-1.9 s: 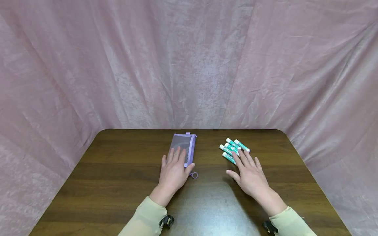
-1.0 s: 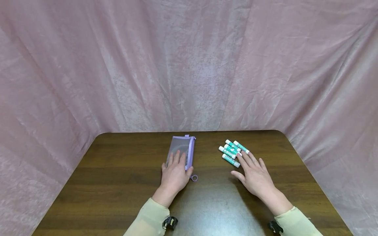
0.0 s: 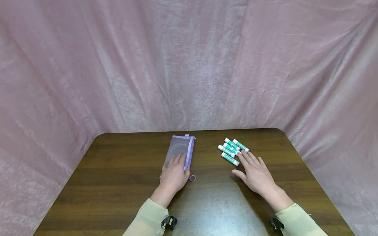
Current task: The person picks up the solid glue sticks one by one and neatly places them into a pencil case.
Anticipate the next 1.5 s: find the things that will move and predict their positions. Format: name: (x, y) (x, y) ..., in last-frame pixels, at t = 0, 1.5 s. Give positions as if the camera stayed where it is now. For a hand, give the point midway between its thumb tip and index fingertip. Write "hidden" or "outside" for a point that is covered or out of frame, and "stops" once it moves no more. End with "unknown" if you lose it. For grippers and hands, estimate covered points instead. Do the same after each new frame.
left hand: (185, 162) (184, 173)

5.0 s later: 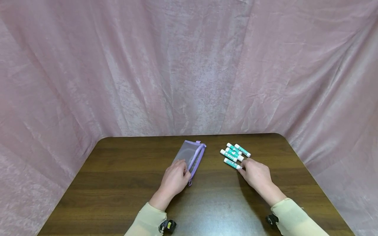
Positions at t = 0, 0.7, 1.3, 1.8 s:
green and white glue stick: (233, 164) (229, 164) (221, 164) (212, 166)
right hand: (238, 170) (235, 170) (227, 171) (218, 172)

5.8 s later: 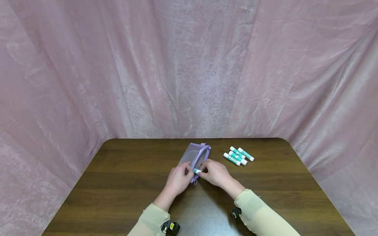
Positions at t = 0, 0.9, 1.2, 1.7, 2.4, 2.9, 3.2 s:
right hand: (198, 173) (197, 170) (196, 169) (194, 167) (196, 164) (208, 160) (216, 159)

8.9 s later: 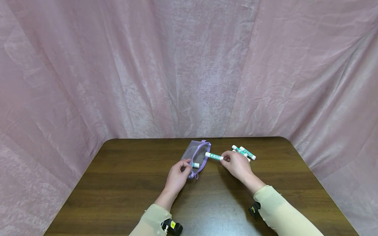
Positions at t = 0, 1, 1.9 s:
green and white glue stick: (214, 157) (202, 160) (195, 162)
right hand: (220, 160) (208, 163) (200, 165)

